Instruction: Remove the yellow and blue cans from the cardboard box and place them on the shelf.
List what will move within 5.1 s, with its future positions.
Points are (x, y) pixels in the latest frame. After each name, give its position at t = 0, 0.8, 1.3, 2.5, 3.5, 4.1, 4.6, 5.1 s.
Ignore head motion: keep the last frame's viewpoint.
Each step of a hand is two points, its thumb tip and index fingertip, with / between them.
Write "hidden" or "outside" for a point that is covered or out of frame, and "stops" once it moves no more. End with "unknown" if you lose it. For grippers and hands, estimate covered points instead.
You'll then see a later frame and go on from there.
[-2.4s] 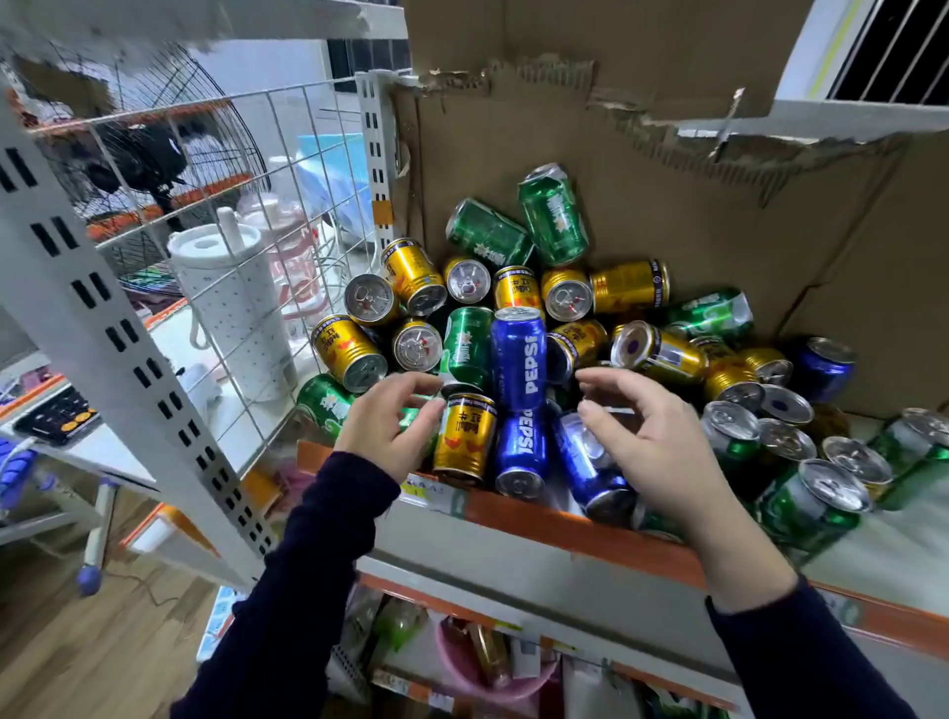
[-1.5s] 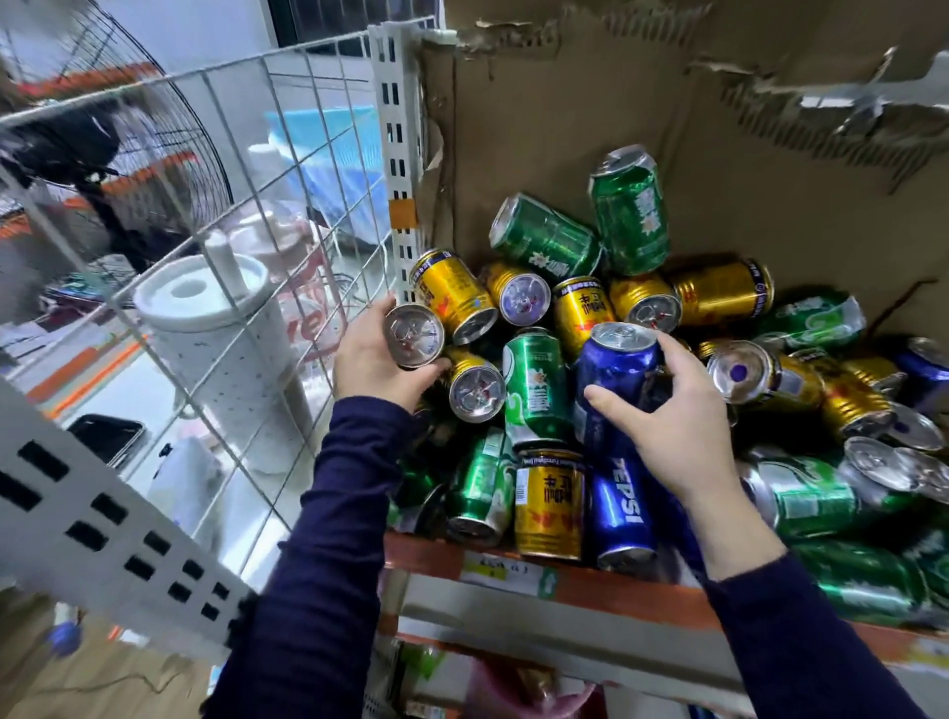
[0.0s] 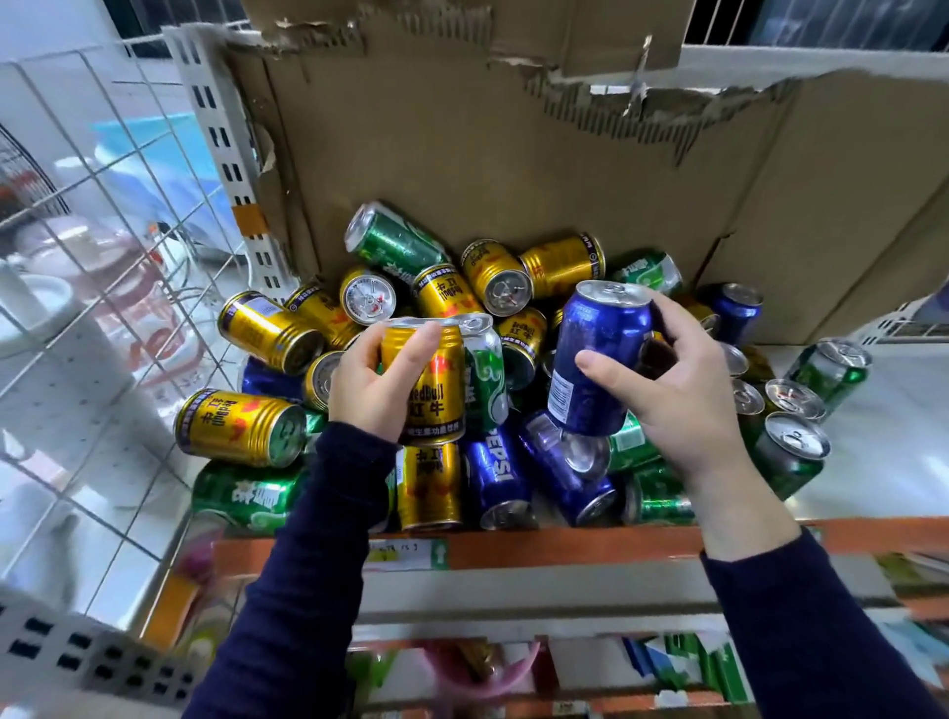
gold Red Bull can: (424, 381) (889, 366) outside (937, 335) stops
blue Pepsi can: (598, 357) outside outside outside outside hidden hidden hidden
gold Red Bull can: (793, 403) (793, 403) (793, 403) (793, 403) (793, 403) (793, 403) (794, 416) (748, 417)
green Sprite can: (824, 377) (824, 377) (824, 377) (824, 377) (824, 377) (824, 377) (823, 379) (848, 387)
left hand: (431, 324)/(435, 334) (909, 302)/(866, 322) outside outside/(930, 360) outside (940, 420)/(909, 401) (865, 389)/(823, 368) (826, 419)/(754, 381)
right hand: (578, 356)/(610, 295) outside outside outside outside outside (832, 390)/(826, 338) (852, 400)/(849, 352)

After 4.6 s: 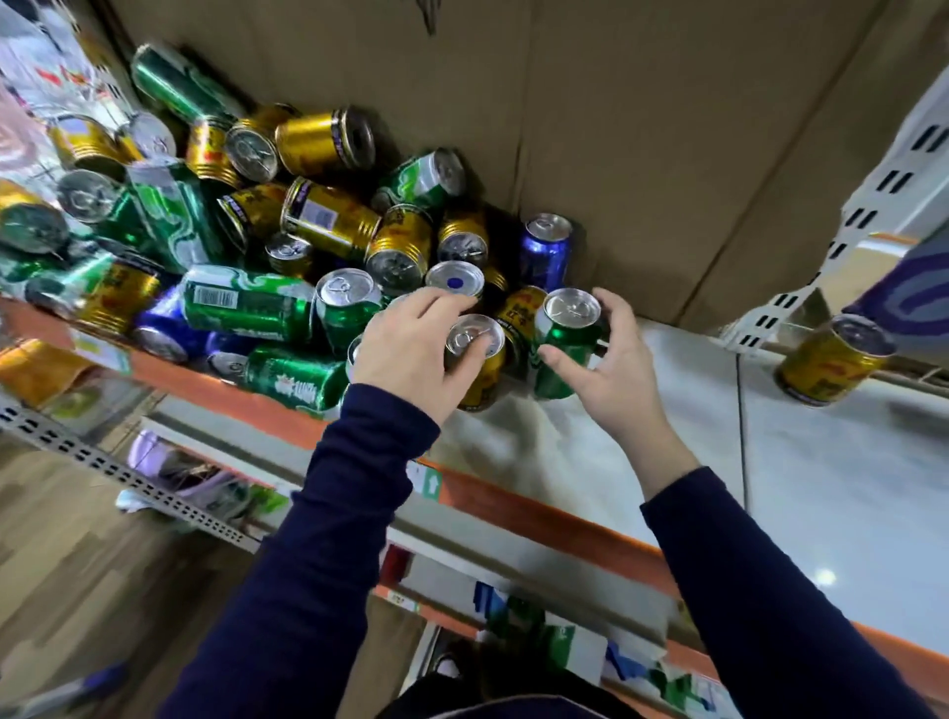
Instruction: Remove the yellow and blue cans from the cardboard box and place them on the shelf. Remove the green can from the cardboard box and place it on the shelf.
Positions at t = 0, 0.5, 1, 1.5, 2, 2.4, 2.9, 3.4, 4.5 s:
gold Red Bull can: (474, 360) (478, 360) (566, 347) (753, 391) (765, 349) stops
green Sprite can: (565, 342) (574, 356) (678, 385) (917, 460) outside outside outside outside hidden
left hand: (485, 334)/(467, 300) (505, 374)/(466, 314) (621, 348)/(566, 300) (839, 398)/(769, 349) (806, 355)/(763, 300) (933, 429)/(920, 396) outside outside (661, 617)/(621, 585)
right hand: (541, 350)/(587, 294) (549, 365)/(582, 312) (659, 380)/(705, 337) (920, 459)/outside outside outside outside outside (849, 533)/(849, 516)

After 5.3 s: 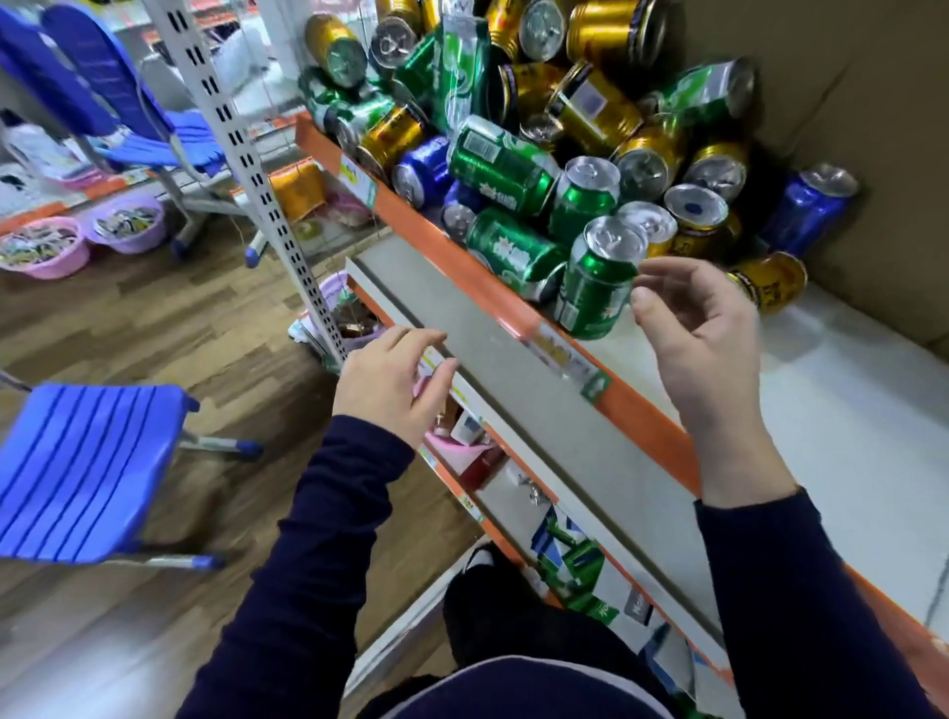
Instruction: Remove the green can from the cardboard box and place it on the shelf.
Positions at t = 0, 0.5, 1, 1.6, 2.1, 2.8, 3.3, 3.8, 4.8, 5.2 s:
green Sprite can: (503, 166) (503, 166) (501, 158) (323, 73) (335, 82) (514, 226) (831, 700) outside outside outside
green Sprite can: (461, 71) (461, 71) (461, 71) (456, 69) (459, 71) (666, 358) outside outside outside outside
left hand: (453, 345)/(444, 327) (465, 163)/(455, 122) (499, 189)/(512, 125) (317, 60)/(319, 80) (326, 63)/(336, 87) (521, 213)/(527, 237) outside/(822, 628) outside outside outside
right hand: (640, 281)/(640, 262) (599, 158)/(604, 134) (589, 140)/(601, 118) (428, 47)/(494, 24) (427, 37)/(489, 24) (666, 308)/(760, 323) outside outside unknown

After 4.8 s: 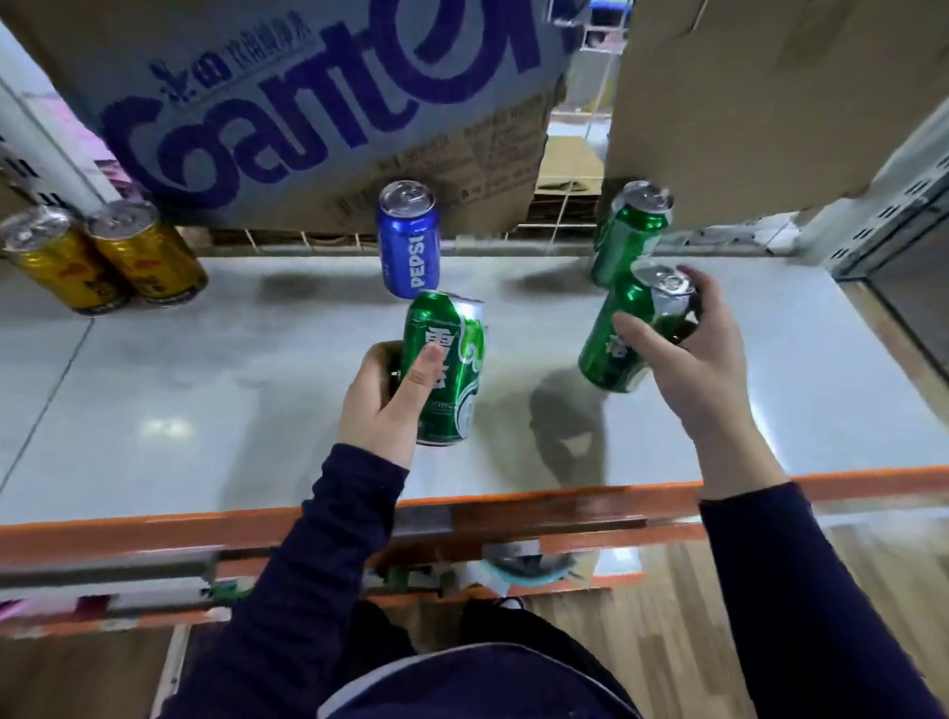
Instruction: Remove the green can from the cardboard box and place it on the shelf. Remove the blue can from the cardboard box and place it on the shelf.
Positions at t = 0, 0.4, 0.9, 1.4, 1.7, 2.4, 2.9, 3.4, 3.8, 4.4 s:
green Sprite can: (443, 368) (498, 360) (575, 238) stops
green Sprite can: (635, 326) (689, 245) stops
left hand: (440, 349)/(434, 352) (499, 341)/(490, 334) (593, 241)/(554, 243) (539, 293)/(522, 277) (361, 389)/(362, 379) outside outside outside outside outside
right hand: (624, 312)/(668, 268) (670, 244)/(715, 208) (674, 378)/(670, 364) (670, 357)/(662, 340) (518, 370)/(506, 349) outside outside outside outside outside

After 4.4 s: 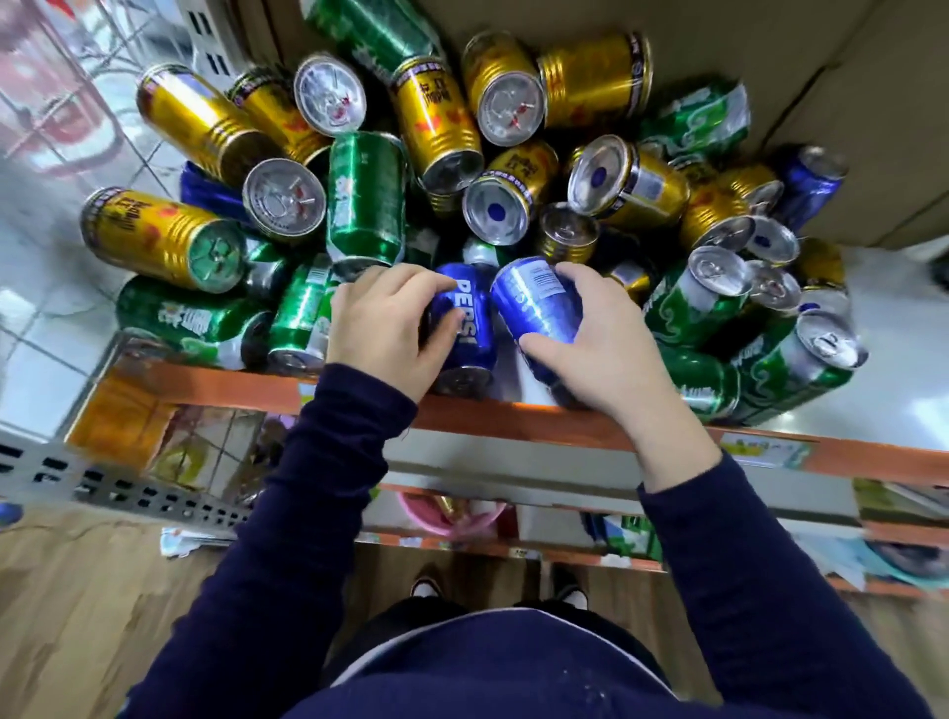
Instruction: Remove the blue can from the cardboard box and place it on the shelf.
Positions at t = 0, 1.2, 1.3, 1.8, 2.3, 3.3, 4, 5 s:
blue Pepsi can: (464, 326) (489, 333) (489, 335) (591, 327) outside outside outside outside
blue Pepsi can: (540, 317) (615, 292) (616, 293) (751, 325) outside outside outside outside
left hand: (455, 307)/(444, 288) (529, 313)/(482, 270) (529, 312)/(485, 269) (659, 329)/(574, 224) outside outside outside outside
right hand: (523, 340)/(556, 265) (613, 298)/(631, 249) (618, 299)/(634, 249) (764, 331)/(759, 277) outside outside outside outside

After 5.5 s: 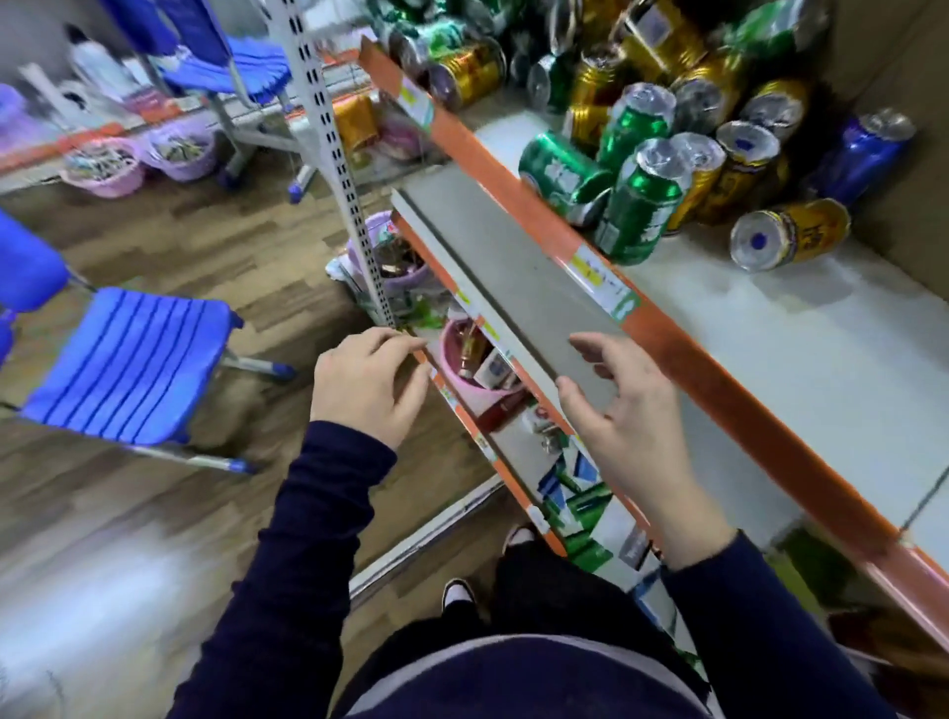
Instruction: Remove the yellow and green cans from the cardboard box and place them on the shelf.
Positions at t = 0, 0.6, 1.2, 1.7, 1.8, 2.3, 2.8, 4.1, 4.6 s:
green Sprite can: outside outside outside outside (501, 14) (501, 32) (557, 50) outside outside
left hand: (422, 364)/(418, 348) (410, 130)/(406, 122) (428, 30)/(431, 12) (437, 14)/outside outside outside outside outside outside
right hand: (560, 377)/(566, 339) (465, 128)/(473, 105) outside outside outside (473, 2)/(529, 18) (519, 22)/(588, 41) outside outside

